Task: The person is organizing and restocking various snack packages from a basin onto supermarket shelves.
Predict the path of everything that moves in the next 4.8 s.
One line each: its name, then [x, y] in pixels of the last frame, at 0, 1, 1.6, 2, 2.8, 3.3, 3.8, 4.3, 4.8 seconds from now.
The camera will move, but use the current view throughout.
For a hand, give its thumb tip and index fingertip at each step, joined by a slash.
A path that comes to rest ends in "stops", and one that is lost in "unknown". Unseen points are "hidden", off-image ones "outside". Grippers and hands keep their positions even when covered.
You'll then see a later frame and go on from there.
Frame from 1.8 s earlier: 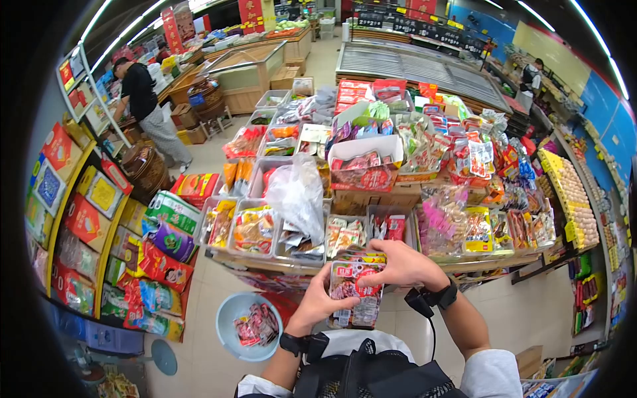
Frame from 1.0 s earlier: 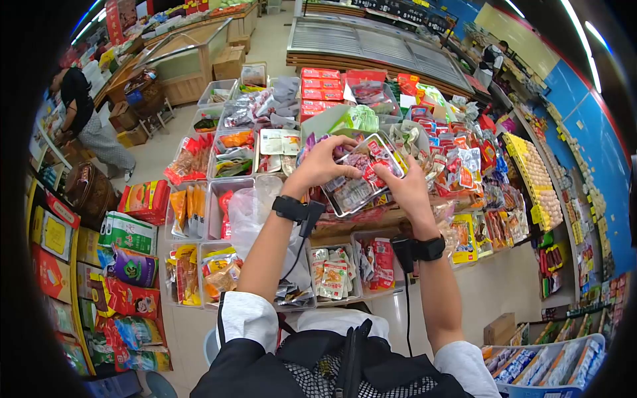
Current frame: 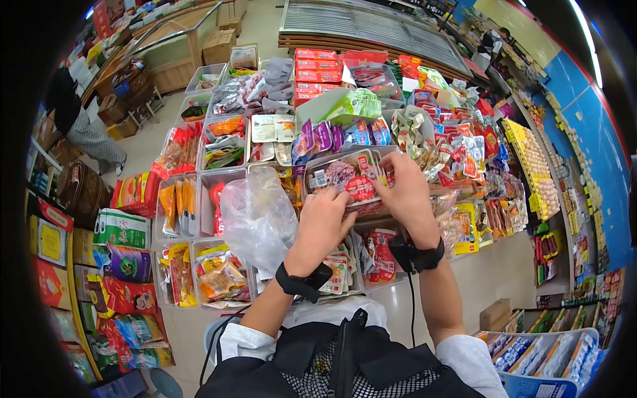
stack of red snack packets: [247, 345] [247, 345] [247, 345] [247, 345] [234, 348] [241, 346] [238, 371] [230, 374] [228, 368]
left hand: [350, 213]/[348, 198] [335, 320]/[335, 316] outside outside [283, 388]/[283, 387] [275, 390]/[275, 388] [242, 391]/[231, 385] [235, 379]/[223, 373] [228, 386]/[231, 379]
right hand: [380, 182]/[388, 166] [408, 306]/[406, 300] outside/[336, 394] [264, 377]/[266, 361] [238, 351]/[243, 338] [242, 347]/[246, 335] [242, 372]/[242, 359] [237, 382]/[235, 369] [232, 381]/[229, 368]

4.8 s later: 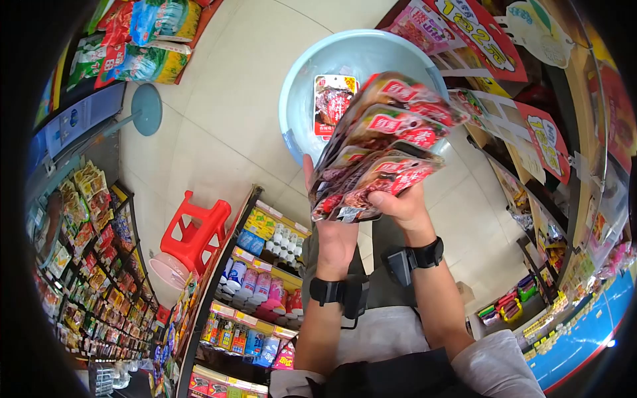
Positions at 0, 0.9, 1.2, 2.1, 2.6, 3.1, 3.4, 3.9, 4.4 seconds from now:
stack of red snack packets: [380, 154] [363, 221] [363, 222] [328, 321] [330, 277] [349, 258] [354, 242] [357, 218] [368, 200]
left hand: [331, 199]/[316, 166] [331, 263]/[310, 201] [325, 262]/[310, 196] [315, 285]/[321, 209] [328, 269]/[327, 194] [325, 258]/[326, 192] [332, 247]/[332, 198] [348, 222]/[326, 173] [360, 185]/[338, 161]
right hand: [367, 197]/[373, 153] [356, 263]/[385, 208] [366, 266]/[388, 205] [349, 362]/outside [355, 335]/[392, 327] [437, 255]/[436, 248] [427, 203]/[415, 177] [379, 207]/[388, 165] [380, 179]/[393, 156]

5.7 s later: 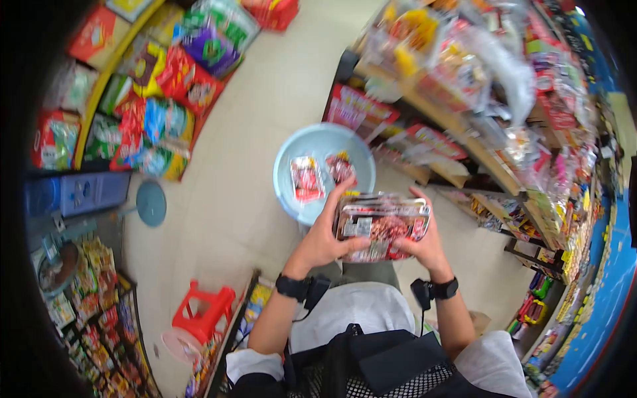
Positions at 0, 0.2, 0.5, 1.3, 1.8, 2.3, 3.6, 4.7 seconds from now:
stack of red snack packets: [381, 228] [416, 245] [489, 238] [590, 117] [571, 92] stops
left hand: [369, 244]/[351, 183] [420, 278]/[401, 188] [512, 252]/[503, 190] [597, 106]/[592, 91] [570, 79]/[573, 70] [567, 88]/[570, 74] [574, 102]/[574, 71] [365, 296]/[365, 293]
right hand: [394, 244]/[411, 191] [442, 274]/[456, 213] [516, 255]/[519, 226] [612, 133]/[609, 126] [587, 93]/[592, 99] [582, 89]/[596, 89] [581, 191]/[584, 188] [508, 225]/[508, 216]

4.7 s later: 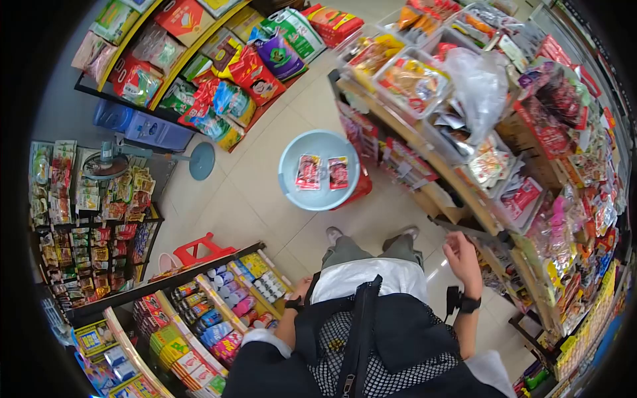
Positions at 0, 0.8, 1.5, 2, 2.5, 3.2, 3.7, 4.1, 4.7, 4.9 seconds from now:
red snack packets with yellow corner: [338, 172] [332, 168] [323, 162] [317, 174] [309, 166] [227, 183] [287, 200] [424, 266] [612, 163] [600, 144]
red snack packets with yellow corner: [309, 172] [309, 172] [309, 172] [309, 172] [315, 157] [223, 184] [274, 192] hidden hidden hidden
left hand: [312, 279]/[315, 278] [280, 315]/[285, 316] [242, 256]/[244, 258] [230, 245]/[231, 243] [233, 246]/[232, 239] [212, 192]/[223, 161] [261, 185]/[273, 159] [403, 265]/[421, 217] [410, 190]/[413, 183] [436, 168]/[442, 162]
right hand: [445, 247]/[449, 239] [336, 182]/[338, 168] [329, 172]/[332, 169] [321, 183]/[325, 192] [311, 171]/[317, 171] [246, 197]/[253, 186] [291, 213]/[318, 194] [435, 284]/[456, 265] [626, 180]/[627, 181] [608, 146]/[617, 158]

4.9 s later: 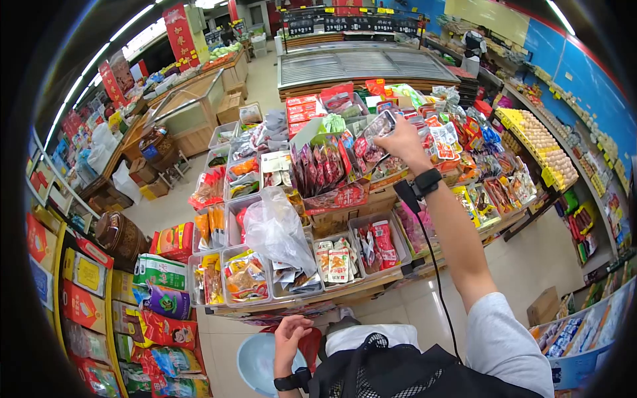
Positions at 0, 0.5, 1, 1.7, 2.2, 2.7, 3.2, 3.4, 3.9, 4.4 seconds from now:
red snack packets with yellow corner: [375, 141] [357, 147] [353, 151] [358, 154] stops
left hand: [302, 326]/[302, 318] [307, 311]/[309, 301] [297, 316]/[297, 309] [333, 388]/[335, 387] outside outside outside outside outside outside
right hand: [376, 140]/[394, 126] [354, 150]/[367, 132] [350, 144]/[357, 133] [412, 325]/[414, 327] [432, 379]/[432, 382] [433, 363]/[430, 366] [428, 358]/[425, 360] [429, 354]/[425, 355] [435, 369]/[435, 371] [426, 365]/[423, 369]

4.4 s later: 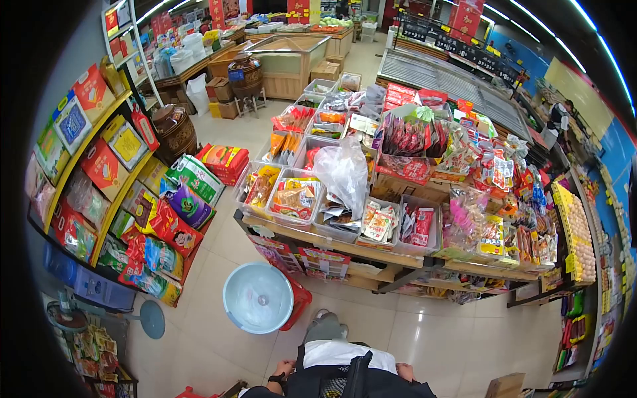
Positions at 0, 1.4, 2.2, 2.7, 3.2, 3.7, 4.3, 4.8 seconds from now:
left hand: [294, 360]/[295, 362] [277, 319]/[279, 325] [277, 334]/[279, 336] [283, 345]/[285, 347] [285, 364]/[287, 365] [285, 366]/[287, 368] [277, 363]/[280, 364] [271, 357]/[272, 359]
right hand: [397, 364]/[392, 366] [369, 380]/[366, 382] [389, 366]/[383, 365] [378, 390]/[376, 393] [395, 386]/[390, 386] [397, 384]/[391, 383] [383, 387]/[379, 387] [376, 383]/[372, 383]

